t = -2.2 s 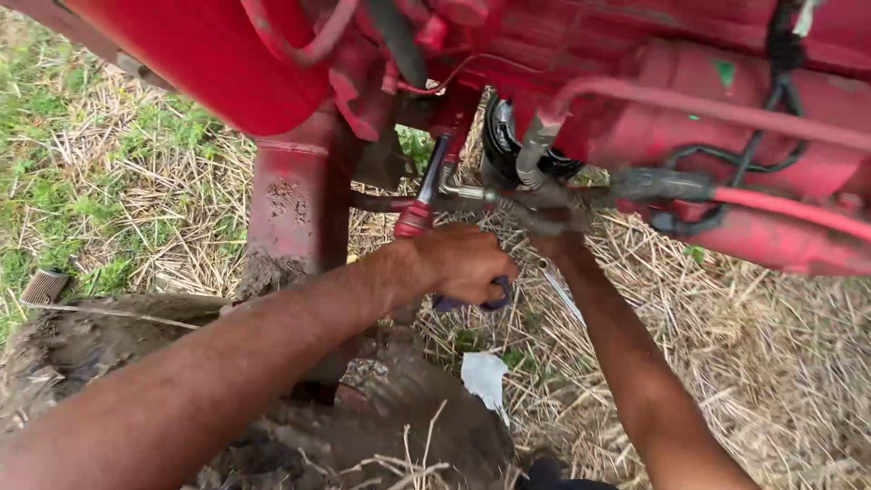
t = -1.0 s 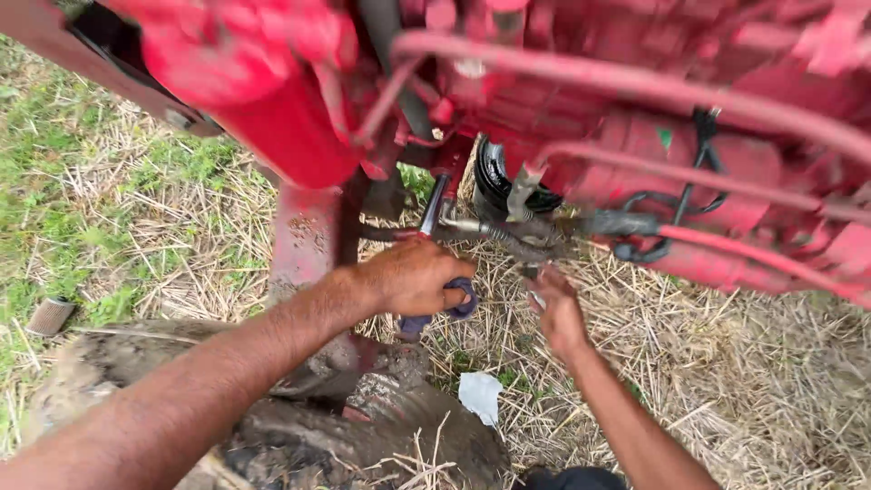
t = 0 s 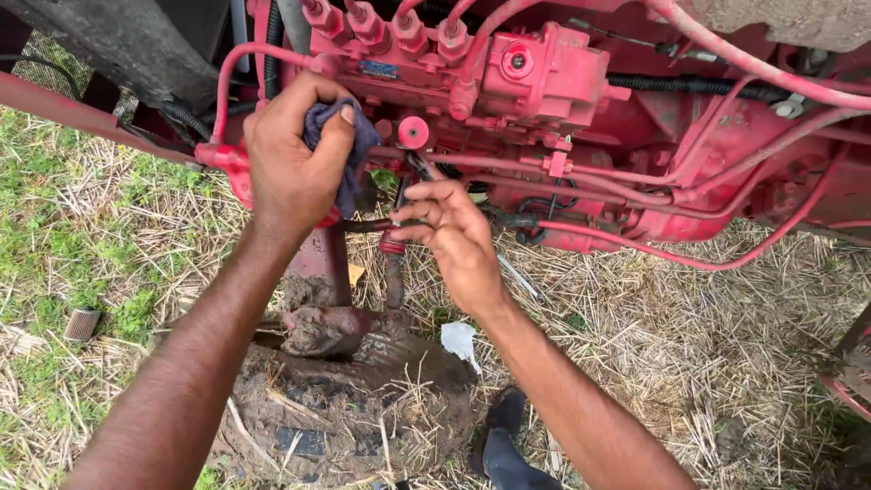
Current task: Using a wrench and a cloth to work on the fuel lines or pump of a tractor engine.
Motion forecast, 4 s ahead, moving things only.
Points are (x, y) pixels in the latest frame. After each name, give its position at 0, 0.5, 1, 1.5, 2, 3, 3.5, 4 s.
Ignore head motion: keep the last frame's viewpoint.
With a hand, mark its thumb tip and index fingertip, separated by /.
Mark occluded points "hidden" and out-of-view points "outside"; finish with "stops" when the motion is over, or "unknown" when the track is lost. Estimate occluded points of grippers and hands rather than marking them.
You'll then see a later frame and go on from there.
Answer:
dark purple rag: (343, 142) (344, 146) (346, 143) (339, 149) (341, 151) (315, 286) (291, 327) (434, 420)
left hand: (344, 109)/(340, 108) (338, 113)/(336, 108) (339, 110)/(334, 103) (331, 117)/(327, 110) (331, 120)/(325, 111) (299, 255)/(316, 241) (272, 295)/(291, 281) (473, 362)/(503, 329)
right hand: (436, 228)/(417, 192) (445, 203)/(437, 159) (410, 220)/(391, 207) (452, 162)/(438, 134) (437, 194)/(439, 167) (412, 156)/(410, 124) (465, 180)/(483, 140) outside

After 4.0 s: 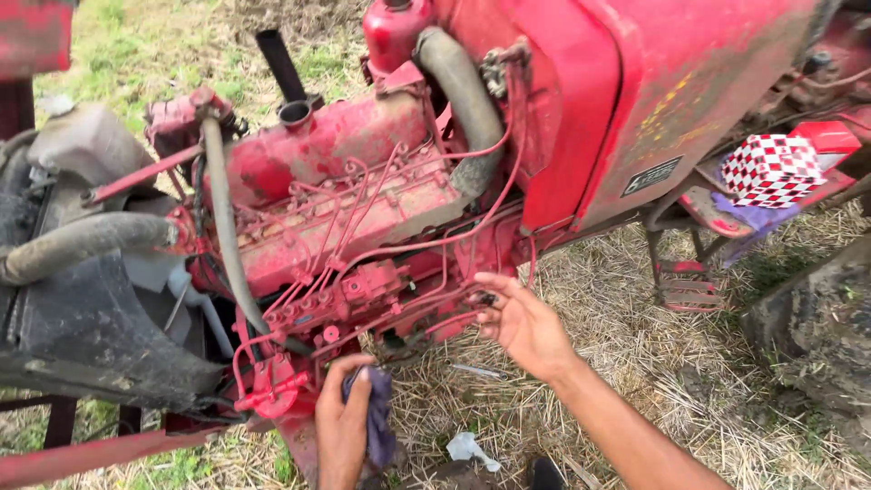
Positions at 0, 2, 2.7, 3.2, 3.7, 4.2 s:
dark purple rag: (376, 412) outside hidden hidden hidden hidden
off-white cloth: hidden outside (375, 278) (360, 438) (357, 372) (300, 403)
left hand: (363, 375)/(368, 363) outside (383, 288)/(389, 272) (368, 440)/(380, 436) (353, 406)/(332, 382) (294, 407)/(295, 407)
right hand: (513, 282)/(479, 278) outside (505, 248)/(438, 255) (361, 433)/(356, 395) (374, 358)/(369, 359) (320, 413)/(311, 415)

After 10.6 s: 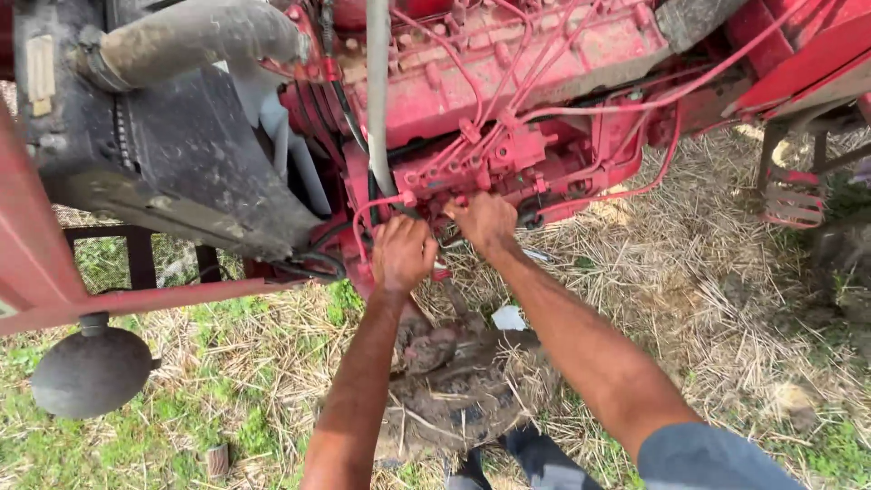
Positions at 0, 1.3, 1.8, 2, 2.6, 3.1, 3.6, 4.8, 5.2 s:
off-white cloth: hidden (489, 275) (458, 208) (460, 214) (472, 210) (464, 225) (448, 204) (464, 205) (465, 208)
left hand: (430, 239)/(423, 237) (475, 257)/(477, 245) (453, 257)/(452, 248) (454, 272)/(459, 266) (467, 274)/(476, 269) (476, 286)/(480, 275) (487, 291)/(491, 285) (467, 219)/(455, 208) (468, 222)/(459, 210)
right hand: (447, 206)/(470, 213) (516, 273)/(493, 262) (463, 207)/(466, 197) (465, 210)/(470, 200) (481, 213)/(482, 202) (461, 229)/(458, 221) (428, 220)/(434, 205) (475, 210)/(477, 202) (483, 214)/(477, 202)

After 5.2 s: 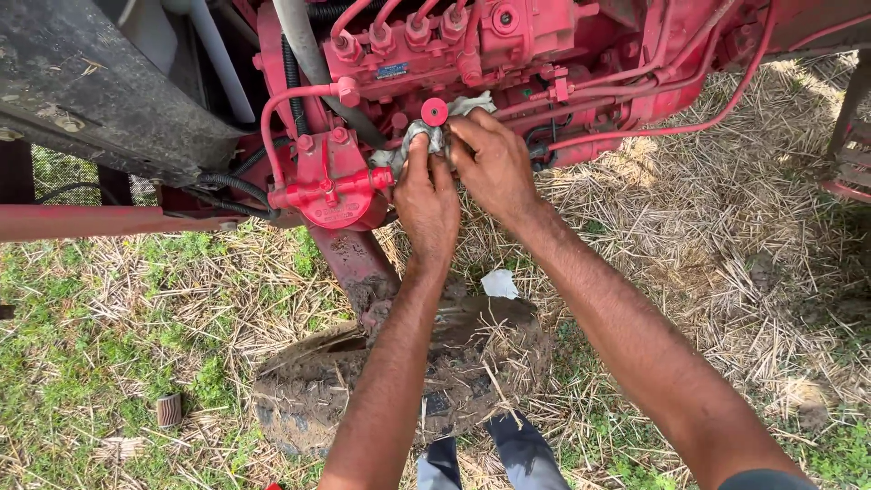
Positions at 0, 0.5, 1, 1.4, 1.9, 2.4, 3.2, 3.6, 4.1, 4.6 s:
off-white cloth: (433, 131) (428, 136) (443, 188) (483, 227) (502, 142) (463, 141) hidden hidden hidden hidden
left hand: (437, 154)/(426, 135) (440, 161)/(433, 138) (462, 196)/(462, 183) (510, 269)/(507, 241) (447, 205)/(461, 190) (429, 225)/(441, 212) (375, 136)/(373, 117) (375, 136)/(373, 131) (381, 147)/(376, 142) (385, 146)/(380, 135)
right hand: (459, 142)/(451, 121) (461, 153)/(455, 123) (474, 217)/(458, 208) (507, 213)/(491, 194) (511, 135)/(509, 117) (460, 145)/(459, 131) (430, 102)/(427, 99) (429, 103)/(425, 105) (432, 106)/(423, 106) (440, 115)/(430, 114)

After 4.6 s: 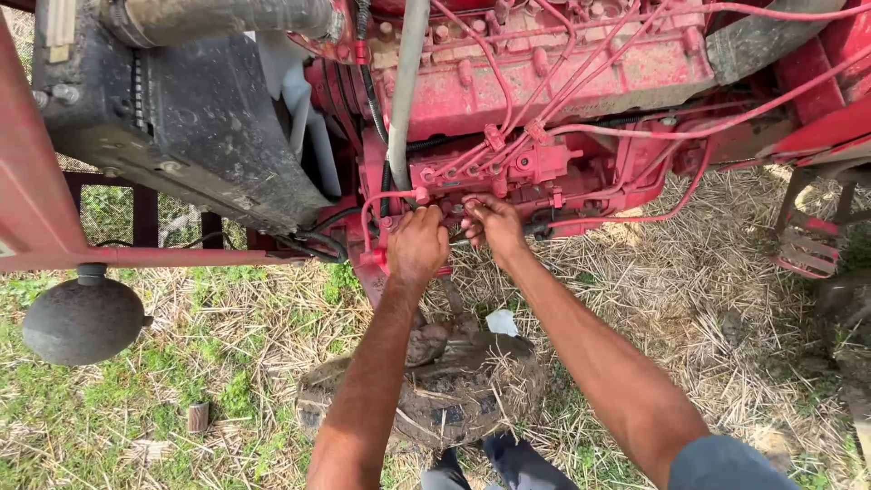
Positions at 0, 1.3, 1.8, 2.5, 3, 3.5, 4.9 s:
right hand: (472, 205)/(465, 202) (473, 205)/(467, 204) (473, 205)/(465, 204) (475, 208)/(465, 207) (472, 205)/(464, 204) (475, 215)/(467, 213) (458, 214)/(481, 223)

